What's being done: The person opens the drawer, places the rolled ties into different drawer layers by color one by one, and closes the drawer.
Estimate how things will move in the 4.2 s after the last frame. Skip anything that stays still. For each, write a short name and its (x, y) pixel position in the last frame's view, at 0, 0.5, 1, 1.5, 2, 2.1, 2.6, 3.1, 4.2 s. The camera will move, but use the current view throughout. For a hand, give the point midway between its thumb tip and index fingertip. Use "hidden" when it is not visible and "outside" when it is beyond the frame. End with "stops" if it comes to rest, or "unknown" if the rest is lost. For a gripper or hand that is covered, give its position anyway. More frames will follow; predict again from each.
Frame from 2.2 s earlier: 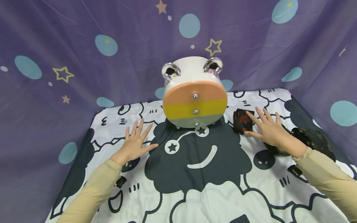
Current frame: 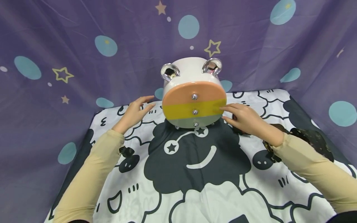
left hand: (151, 100) (155, 92) (159, 87) (163, 86) stops
right hand: (218, 114) (212, 111) (208, 107) (201, 103) (196, 99) (194, 99) (190, 97) (190, 97) (192, 103)

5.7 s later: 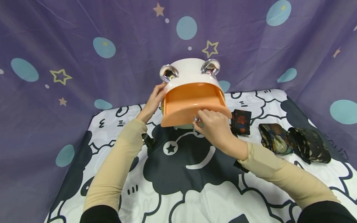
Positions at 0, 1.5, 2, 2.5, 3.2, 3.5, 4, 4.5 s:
right hand: (193, 120) (195, 129) (194, 130) (201, 132) (228, 135) (234, 132) (236, 123) (238, 117)

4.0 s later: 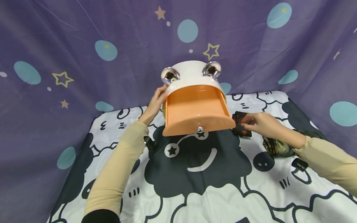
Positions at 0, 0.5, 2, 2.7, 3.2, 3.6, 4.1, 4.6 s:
right hand: (238, 125) (239, 119) (241, 115) unknown

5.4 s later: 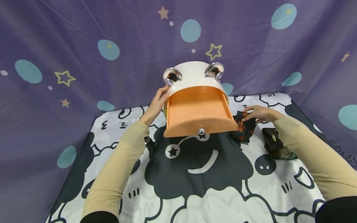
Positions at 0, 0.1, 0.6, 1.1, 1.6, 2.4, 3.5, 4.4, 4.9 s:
rolled dark tie with orange flowers: (244, 126) (244, 126) (246, 121) (251, 117) (256, 109) (247, 92) (211, 99) (201, 105) (200, 107)
right hand: (237, 117) (237, 116) (241, 112) (248, 107) (256, 97) (249, 79) (215, 91) (204, 101) (204, 102)

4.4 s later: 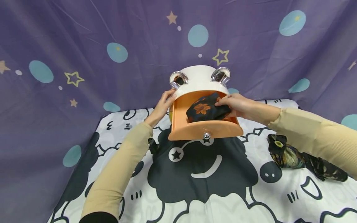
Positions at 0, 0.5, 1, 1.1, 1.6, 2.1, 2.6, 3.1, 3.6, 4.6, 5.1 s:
right hand: (209, 106) (210, 106) (216, 104) (216, 104) (219, 105) (217, 117) (213, 129) (205, 138) (202, 140) (201, 137) (201, 131)

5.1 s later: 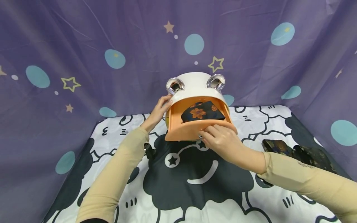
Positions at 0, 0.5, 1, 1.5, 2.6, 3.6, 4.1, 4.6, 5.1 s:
orange drawer with silver knob: (200, 125) (198, 119) (198, 114) (197, 110) (196, 107) stops
right hand: (197, 135) (195, 127) (194, 120) (193, 116) (192, 111) (193, 111) (194, 116) (194, 122) (194, 125)

